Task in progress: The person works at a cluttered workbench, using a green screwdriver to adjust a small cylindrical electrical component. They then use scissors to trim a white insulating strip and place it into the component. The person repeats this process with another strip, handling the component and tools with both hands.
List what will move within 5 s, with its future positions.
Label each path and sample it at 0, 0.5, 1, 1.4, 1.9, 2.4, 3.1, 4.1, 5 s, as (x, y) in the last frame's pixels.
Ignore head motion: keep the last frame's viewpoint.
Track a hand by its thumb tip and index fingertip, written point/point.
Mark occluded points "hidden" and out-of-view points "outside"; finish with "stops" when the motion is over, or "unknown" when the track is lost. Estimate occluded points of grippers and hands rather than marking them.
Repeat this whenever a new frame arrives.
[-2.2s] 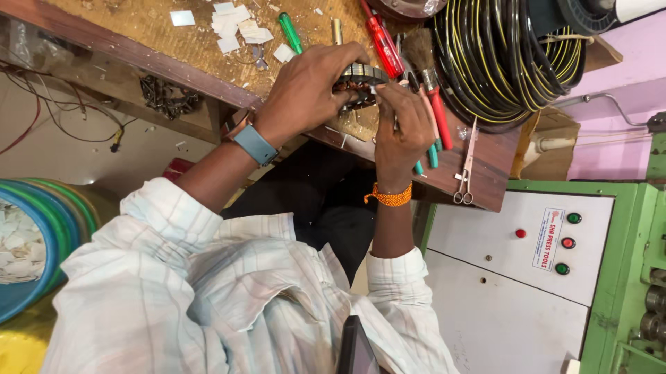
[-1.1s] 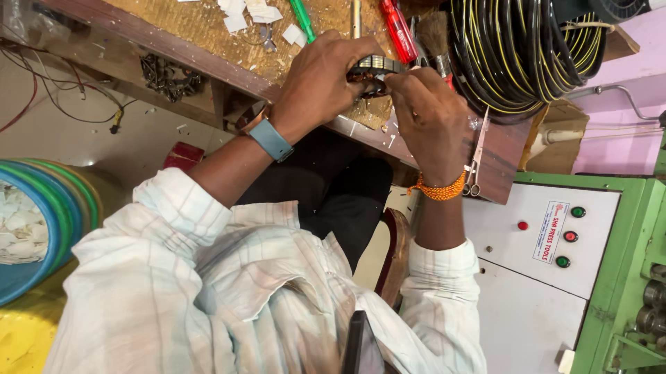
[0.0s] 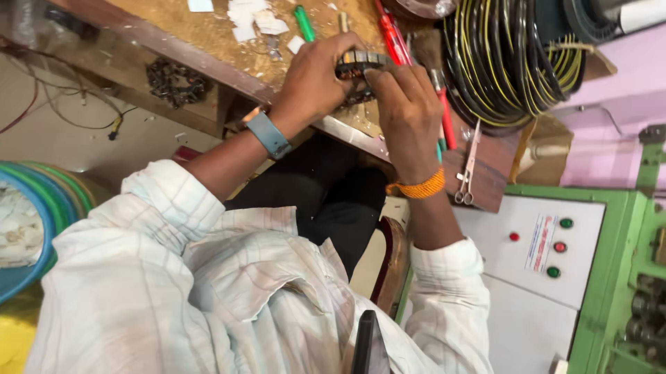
black stator with copper windings: (359, 73) (359, 81) (358, 92) (352, 93) (353, 97) (355, 98) (354, 107) (355, 94) (371, 103)
small white insulating strip: (371, 91) (367, 95) (364, 98) (358, 100) (358, 105) (360, 105) (360, 120) (361, 102) (375, 106)
left hand: (365, 80)/(361, 56) (359, 90)/(358, 66) (364, 112)/(360, 72) (358, 110)/(351, 75) (356, 113)/(344, 88) (360, 112)/(347, 86) (354, 118)/(351, 92) (357, 110)/(349, 81) (368, 109)/(357, 81)
right hand: (377, 81)/(374, 75) (368, 90)/(377, 79) (366, 105)/(380, 75) (357, 104)/(368, 77) (361, 108)/(370, 86) (364, 106)/(373, 86) (362, 119)/(368, 91) (358, 114)/(366, 78) (374, 114)/(379, 78)

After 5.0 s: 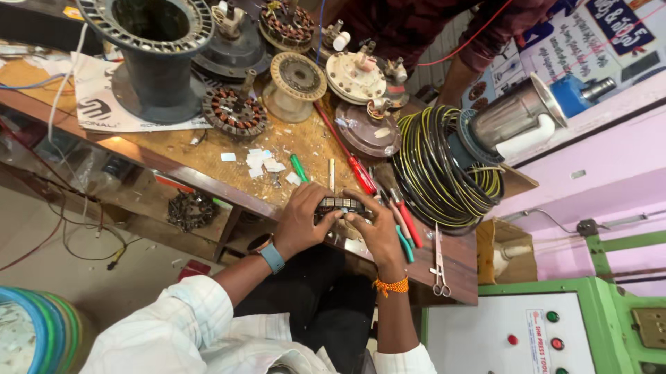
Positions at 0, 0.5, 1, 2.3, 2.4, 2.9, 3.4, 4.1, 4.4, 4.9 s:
black stator with copper windings: (341, 209) (341, 201) (331, 204) (328, 217) (330, 218) (332, 226) (333, 225) (333, 191) (340, 186) (339, 193)
left hand: (339, 213)/(329, 195) (343, 212)/(333, 191) (334, 215)/(323, 198) (334, 234)/(328, 202) (334, 235)/(328, 207) (336, 241)/(327, 221) (336, 240)/(324, 222) (332, 207)/(330, 170) (341, 192)/(341, 158) (340, 203)/(337, 184)
right hand: (344, 217)/(346, 192) (346, 212)/(347, 190) (338, 215)/(341, 193) (346, 233)/(344, 209) (347, 234)/(345, 212) (341, 244)/(343, 214) (346, 245)/(343, 217) (339, 206)/(353, 180) (345, 206)/(362, 186) (350, 207)/(350, 196)

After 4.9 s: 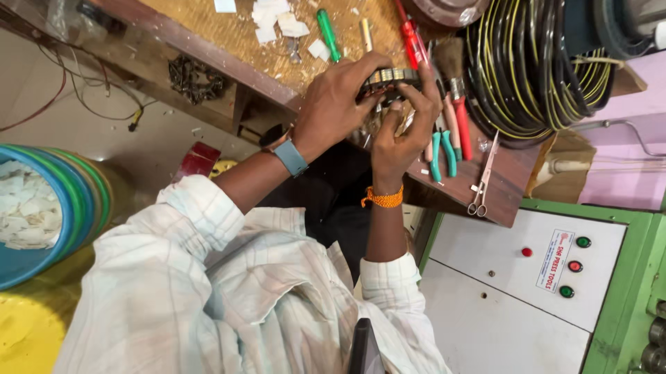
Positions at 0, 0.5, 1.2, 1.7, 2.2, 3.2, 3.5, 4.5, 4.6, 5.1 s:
black stator with copper windings: (388, 85) (392, 94) (391, 85) (374, 80) (392, 70) stops
small white insulating strip: hidden hidden hidden hidden (437, 92) hidden hidden (366, 127) (370, 133) (389, 154)
left hand: (383, 96)/(384, 65) (384, 99)/(389, 58) (382, 100)/(395, 74) (349, 57)/(339, 16) (263, 80)/(252, 41) (266, 80)/(253, 24) (248, 95)/(244, 58) (361, 137)/(358, 122) (365, 141)/(366, 120) (391, 166)/(383, 153)
right hand: (397, 103)/(399, 87) (400, 114)/(400, 97) (402, 107)/(405, 106) (404, 84)/(405, 56) (437, 98)/(435, 73) (472, 110)/(470, 97) (466, 112)/(464, 98) (370, 137)/(371, 124) (371, 141)/(369, 135) (392, 154)/(391, 156)

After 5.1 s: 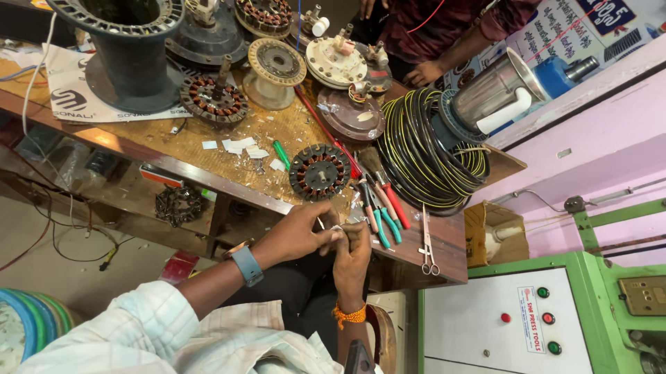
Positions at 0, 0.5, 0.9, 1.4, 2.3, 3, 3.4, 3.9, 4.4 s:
small white insulating strip: (336, 229) (346, 227) (347, 233) (348, 241) (368, 257) (341, 234) (351, 225) (366, 254) (372, 263)
left hand: (339, 235)/(331, 228) (348, 247)/(358, 227) (341, 265)/(350, 273) (353, 247)/(353, 244) (356, 253)/(362, 253) (343, 236)/(347, 238) (356, 220)/(359, 224) (371, 261)/(376, 258) (376, 268)/(379, 268)
right hand: (339, 229)/(339, 231) (401, 240)/(393, 240) (421, 255)/(406, 253) (385, 251)/(371, 252) (386, 256)/(373, 259) (364, 317)/(328, 323) (388, 306)/(358, 285) (535, 325)/(532, 300) (584, 275)/(582, 248)

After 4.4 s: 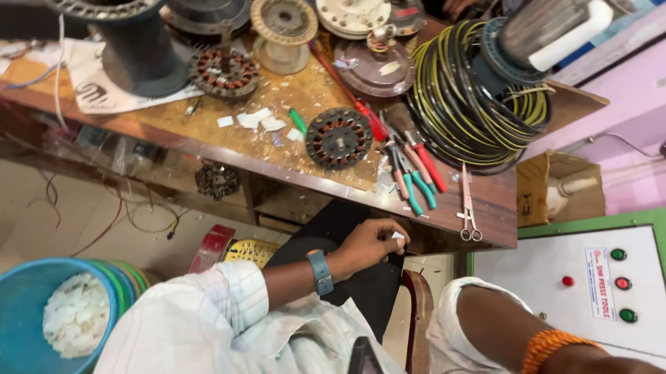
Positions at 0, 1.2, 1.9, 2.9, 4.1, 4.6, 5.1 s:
steel scissors: (468, 209) (468, 209) (469, 223) (372, 233) (364, 233) (552, 199) (442, 210)
small white insulating strip: (398, 236) (398, 252) hidden (371, 199) (363, 190) (378, 190) (381, 207)
left hand: (401, 241)/(405, 241) (403, 247)/(407, 251) (378, 200)/(382, 194) (372, 192)/(371, 194) (364, 178)/(362, 183) (380, 199)/(382, 185) (381, 204)/(392, 202)
right hand: (665, 273)/outside (490, 217)/(487, 207) (458, 249)/(478, 233) (351, 277)/(339, 255) (353, 273)/(347, 264) (485, 205)/(484, 182) (390, 212)/(398, 204)

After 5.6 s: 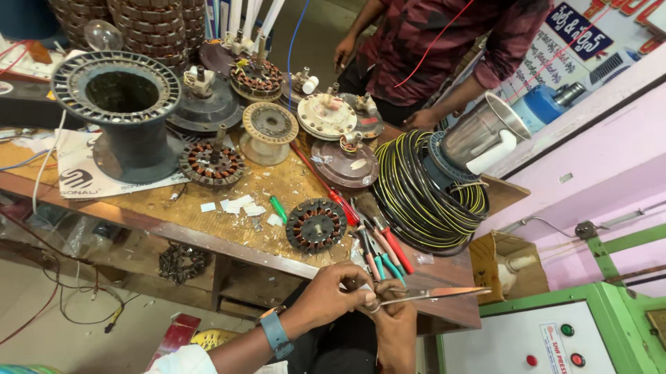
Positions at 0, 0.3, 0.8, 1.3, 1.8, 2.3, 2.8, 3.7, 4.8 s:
steel scissors: (421, 296) (422, 295) (411, 296) (370, 317) (348, 306) (348, 306) (345, 303) (386, 300) (355, 305)
small white insulating strip: (366, 289) (376, 296) (370, 298) (357, 269) (348, 260) (348, 259) (344, 257) (337, 247) (352, 265)
left hand: (369, 296)/(368, 290) (372, 300)/(379, 291) (372, 291)/(374, 287) (358, 260)/(358, 261) (348, 253)/(348, 254) (347, 251)/(348, 254) (343, 249)/(343, 252) (334, 242)/(336, 243) (349, 262)/(349, 262)
right hand: (368, 295)/(376, 289) (373, 297)/(376, 288) (366, 311)/(370, 297) (340, 347)/(337, 329) (337, 359)/(316, 332) (332, 364)/(319, 333) (329, 360)/(320, 337) (365, 322)/(351, 322) (347, 367)/(334, 333)

